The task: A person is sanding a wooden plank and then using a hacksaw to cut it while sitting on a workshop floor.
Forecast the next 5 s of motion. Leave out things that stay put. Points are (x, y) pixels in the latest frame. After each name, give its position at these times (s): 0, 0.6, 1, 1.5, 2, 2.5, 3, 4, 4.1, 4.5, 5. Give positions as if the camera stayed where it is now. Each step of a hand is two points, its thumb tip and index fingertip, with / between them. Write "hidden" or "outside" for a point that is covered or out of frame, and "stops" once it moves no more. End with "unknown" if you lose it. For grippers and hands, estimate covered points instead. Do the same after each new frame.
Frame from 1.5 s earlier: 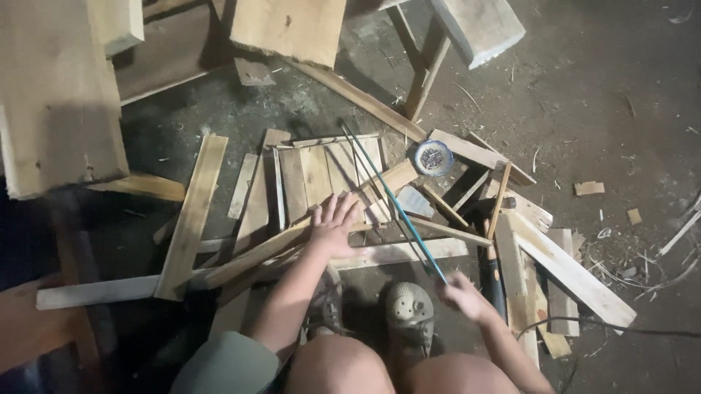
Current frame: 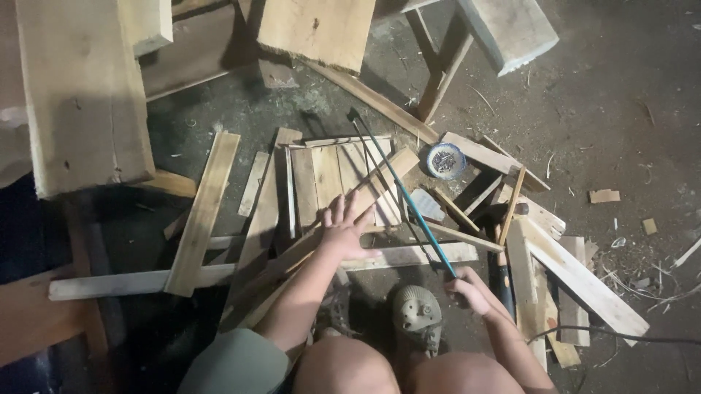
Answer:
teal hacksaw: (411, 205) (414, 185) (401, 187) (396, 189) (417, 216) (393, 189) (404, 200) (399, 198) (380, 183) (414, 212) (404, 201)
right hand: (447, 287)/(452, 296) (448, 275)/(454, 284) (441, 269)/(447, 280) (439, 267)/(446, 277) (464, 296)/(472, 307) (434, 266)/(440, 274) (460, 277)/(463, 280) (441, 268)/(442, 268) (426, 256)/(429, 261) (467, 290)/(467, 283) (447, 274)/(447, 268)

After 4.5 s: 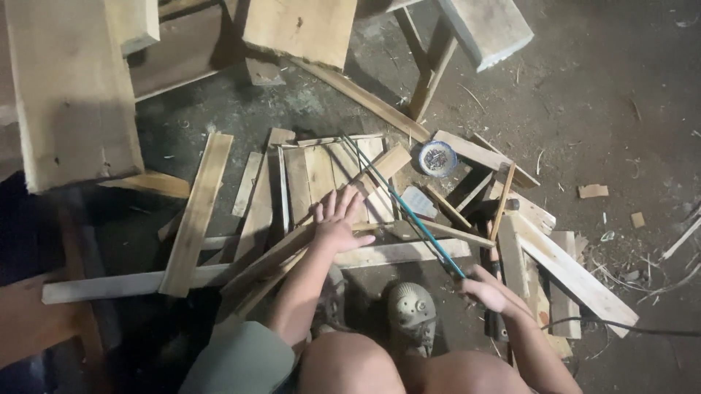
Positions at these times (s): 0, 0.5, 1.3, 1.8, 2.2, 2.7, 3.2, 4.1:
teal hacksaw: (405, 210) (395, 199) (402, 205) (375, 185) (405, 207) (414, 215) (393, 198) (473, 208)
right hand: (459, 284)/(460, 278) (439, 269)/(440, 263) (453, 280)/(452, 276) (426, 257)/(429, 259) (451, 276)/(448, 275) (461, 290)/(458, 294) (443, 271)/(448, 276) (487, 307)/(488, 311)

